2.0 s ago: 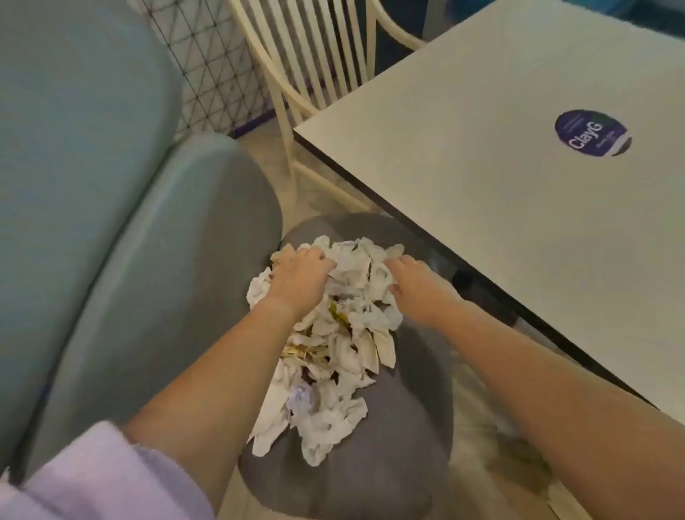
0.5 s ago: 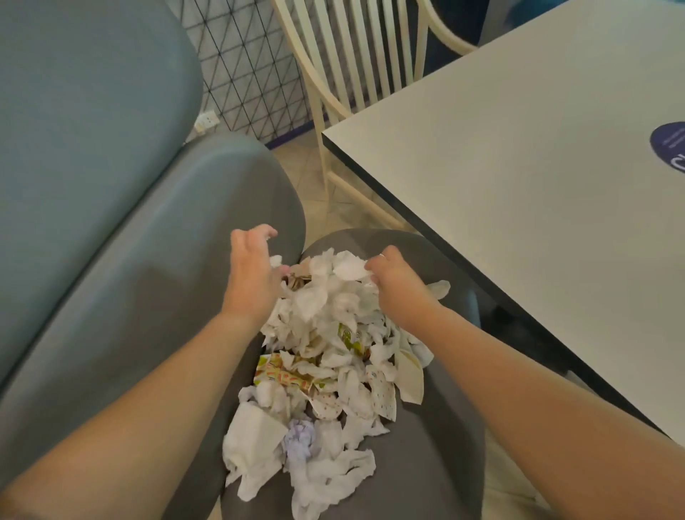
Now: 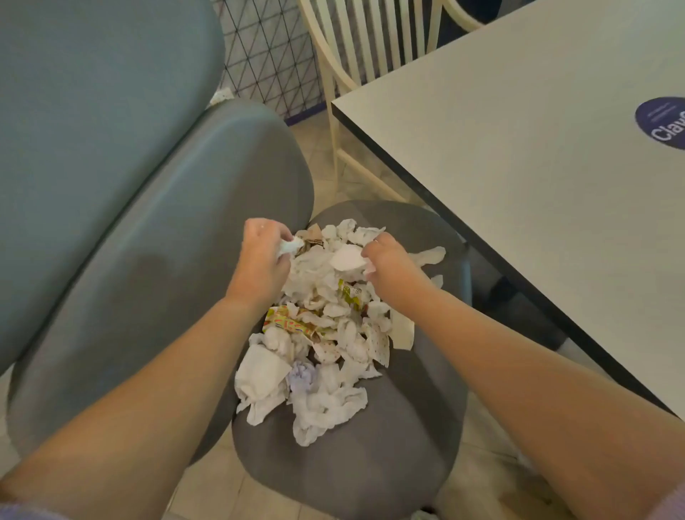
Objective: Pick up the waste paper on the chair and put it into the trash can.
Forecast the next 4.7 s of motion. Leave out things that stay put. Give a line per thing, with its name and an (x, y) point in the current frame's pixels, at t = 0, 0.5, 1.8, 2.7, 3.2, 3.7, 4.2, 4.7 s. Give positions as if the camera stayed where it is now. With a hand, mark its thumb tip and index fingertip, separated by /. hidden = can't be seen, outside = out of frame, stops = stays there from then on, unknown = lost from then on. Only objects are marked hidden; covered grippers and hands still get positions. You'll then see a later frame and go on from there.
crumpled white tissue: (289, 247) (300, 304) outside hidden hidden hidden hidden hidden
white tissue piece: (349, 258) (401, 305) outside hidden hidden hidden hidden hidden
crumpled white tissue: (315, 420) (315, 420) (315, 420) (315, 420) (313, 421) (312, 421) (326, 410) (330, 425)
small twisted white tissue: (349, 402) (349, 402) (349, 402) (349, 402) (341, 408) (334, 414) (357, 408) (364, 436)
left hand: (282, 253)/(292, 240) (338, 306)/(295, 263) outside outside (351, 424)/(370, 403) (306, 431)/(320, 377) (314, 407)/(320, 405) (337, 450)/(338, 401)
right hand: (375, 267)/(366, 255) (419, 330)/(414, 318) outside outside (419, 438)/(415, 421) (345, 428)/(343, 402) (362, 422)/(364, 392) (393, 437)/(389, 432)

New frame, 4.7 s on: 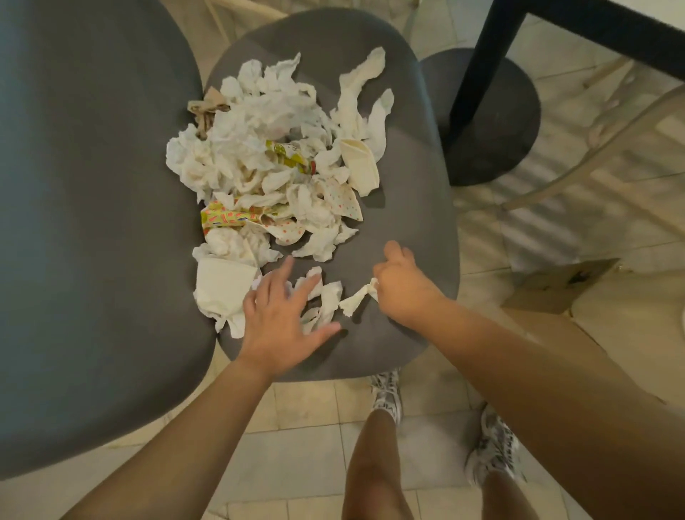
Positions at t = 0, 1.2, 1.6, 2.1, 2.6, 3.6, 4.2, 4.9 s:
crumpled white tissue: (319, 300) (417, 175) outside outside hidden hidden hidden hidden
small twisted white tissue: (361, 297) (439, 225) outside outside hidden hidden hidden hidden
large crumpled white napkin: (223, 289) (223, 289) (223, 289) (223, 289) (223, 289) (227, 278) (221, 272) (436, 253)
lavender paper ball: (280, 276) (280, 276) (280, 276) (280, 276) (280, 276) (275, 284) (297, 304) (497, 302)
left hand: (335, 320)/(318, 274) (392, 201)/(410, 192) outside outside outside (262, 317)/(243, 273) (215, 291)/(212, 265) (427, 275)/(428, 242)
right hand: (390, 284)/(385, 282) (469, 214)/(471, 217) outside outside outside (279, 305)/(274, 260) (311, 308)/(291, 296) (505, 312)/(490, 288)

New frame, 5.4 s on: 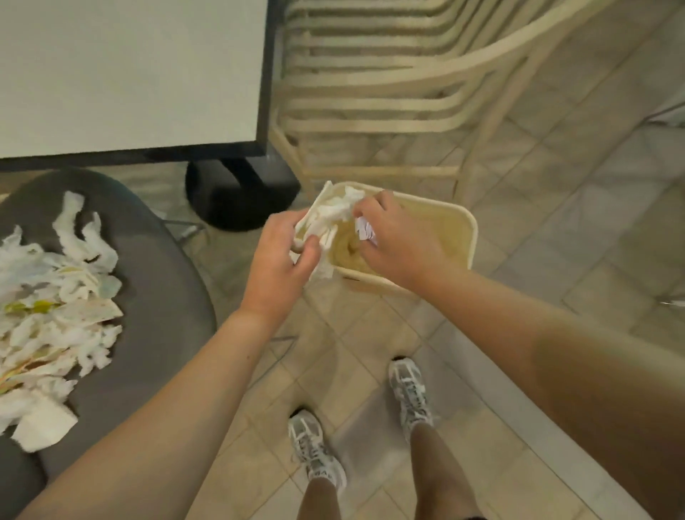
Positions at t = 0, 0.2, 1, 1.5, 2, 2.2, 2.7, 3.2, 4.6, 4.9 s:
large crumpled white napkin: (323, 217) (392, 204) hidden hidden hidden hidden hidden hidden hidden hidden
lavender paper ball: (365, 228) (420, 234) (404, 268) hidden hidden hidden hidden hidden hidden hidden
folded white napkin: (43, 423) (43, 423) (43, 423) (43, 423) (53, 407) (59, 406) (88, 422) (81, 395) hidden hidden
small crumpled white tissue: (96, 348) (96, 348) (96, 348) (96, 348) (92, 357) (104, 364) (106, 377) (116, 355) hidden hidden
left hand: (315, 236)/(319, 213) (378, 221)/(385, 204) (233, 286)/(240, 269) (78, 412)/(76, 388) (75, 404)/(40, 394) (82, 403)/(44, 396) (93, 416)/(73, 413) (78, 388)/(63, 387) (300, 248)/(310, 227) (186, 304)/(198, 282)
right hand: (365, 237)/(355, 210) (411, 235)/(412, 221) (306, 265)/(311, 262) (122, 369)/(119, 338) (95, 381)/(81, 353) (112, 362)/(105, 354) (111, 377)/(107, 377) (121, 358)/(116, 357) (349, 232)/(345, 221) (224, 270)/(228, 263)

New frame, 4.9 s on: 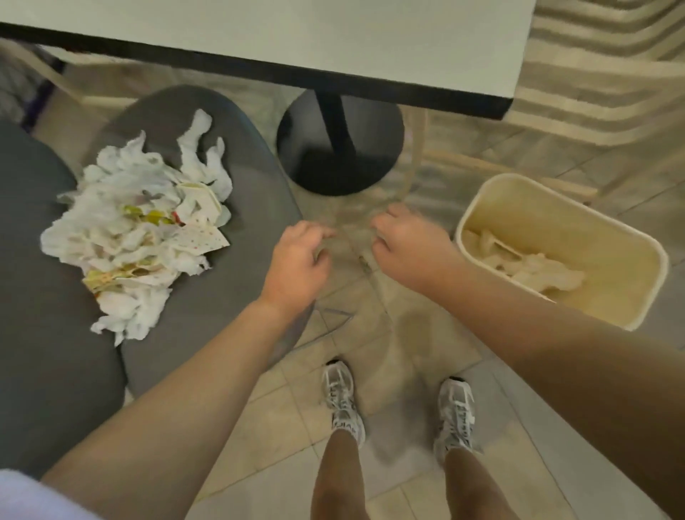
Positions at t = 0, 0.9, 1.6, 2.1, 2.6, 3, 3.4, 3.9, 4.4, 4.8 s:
crumpled white tissue wad: (187, 261) (201, 254) (186, 251) (255, 223) (492, 214) (521, 244) stops
polka-dot paper: (202, 238) (206, 226) (202, 228) (296, 205) (524, 214) (544, 278) stops
long white tissue strip: (192, 142) (192, 142) (192, 142) (192, 142) (192, 142) (192, 142) (192, 142) (192, 142) (195, 130) (218, 130)
cream folded napkin: (209, 204) (209, 204) (209, 204) (209, 204) (209, 204) (209, 204) (209, 204) (209, 204) (223, 190) (226, 197)
left hand: (321, 259)/(334, 239) (199, 261)/(176, 240) (164, 259)/(162, 252) (234, 235)/(231, 216) (519, 223)/(527, 207) (550, 252)/(577, 223) (500, 236)/(509, 228) (269, 232)/(274, 218) (183, 166)/(193, 141) (230, 150)/(225, 150)
right hand: (377, 235)/(376, 228) (216, 254)/(211, 235) (208, 243)/(204, 237) (322, 239)/(312, 230) (597, 266)/(571, 259) (646, 270)/(629, 259) (543, 249)/(542, 250) (301, 213)/(304, 197) (216, 216)/(214, 180) (233, 217)/(217, 190)

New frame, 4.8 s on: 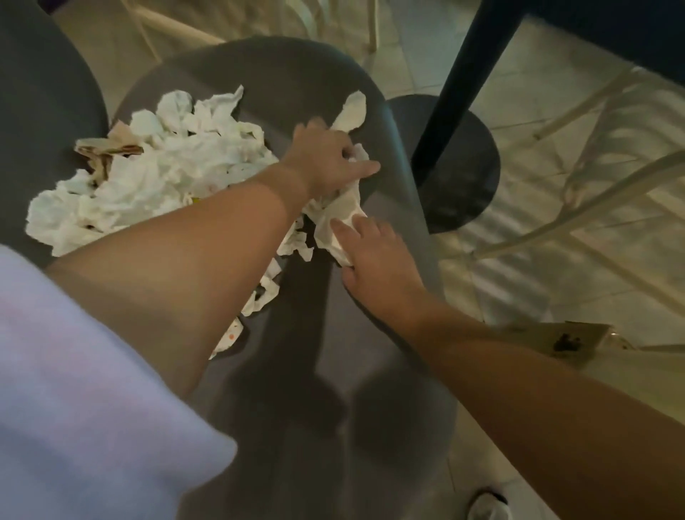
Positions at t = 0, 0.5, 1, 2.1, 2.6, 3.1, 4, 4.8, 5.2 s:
long white tissue strip: (345, 122) (341, 156) (596, 318) outside outside outside hidden hidden hidden
cream folded napkin: (338, 225) (361, 286) (591, 393) outside outside outside hidden hidden hidden
crumpled white tissue: (152, 372) (152, 372) (152, 372) (152, 372) (152, 372) (152, 372) (152, 372) (176, 354) (194, 368)
small polka-dot paper: (228, 337) (228, 337) (228, 337) (228, 337) (228, 337) (228, 337) (228, 337) (177, 326) (200, 340)
left hand: (370, 162)/(352, 155) (339, 157)/(340, 151) (627, 358)/(670, 363) outside outside outside (456, 450)/(460, 416) (189, 375)/(172, 345) (189, 387)/(188, 380)
right hand: (347, 262)/(335, 213) (378, 322)/(358, 269) (642, 497)/(588, 398) outside outside outside (531, 459)/(512, 408) (201, 367)/(188, 334) (225, 362)/(228, 353)

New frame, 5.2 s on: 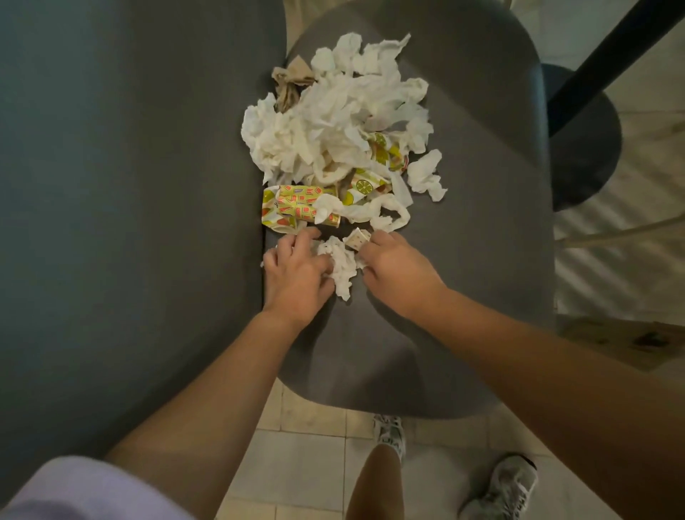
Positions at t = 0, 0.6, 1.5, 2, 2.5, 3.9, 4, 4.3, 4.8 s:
crumpled white tissue: (337, 264) (486, 296) outside outside outside hidden hidden hidden hidden
small polka-dot paper: (358, 239) (503, 275) outside outside outside hidden hidden hidden hidden
small white tissue scrap: hidden (318, 282) (318, 282) (318, 282) (318, 282) (351, 283) (357, 290) (361, 283) (537, 327)
twisted white tissue strip: (364, 212) (364, 212) (364, 212) (364, 212) (364, 212) (355, 228) (369, 248) (409, 255) (647, 319)
left hand: (330, 278)/(328, 273) (445, 293)/(443, 291) outside outside outside (351, 284)/(356, 277) (367, 292)/(357, 284) (366, 297)/(375, 286) (533, 343)/(570, 334)
right hand: (370, 261)/(368, 257) (482, 297)/(479, 292) outside outside outside (404, 251)/(401, 237) (403, 260)/(407, 228) (430, 275)/(439, 280) (668, 341)/(655, 328)

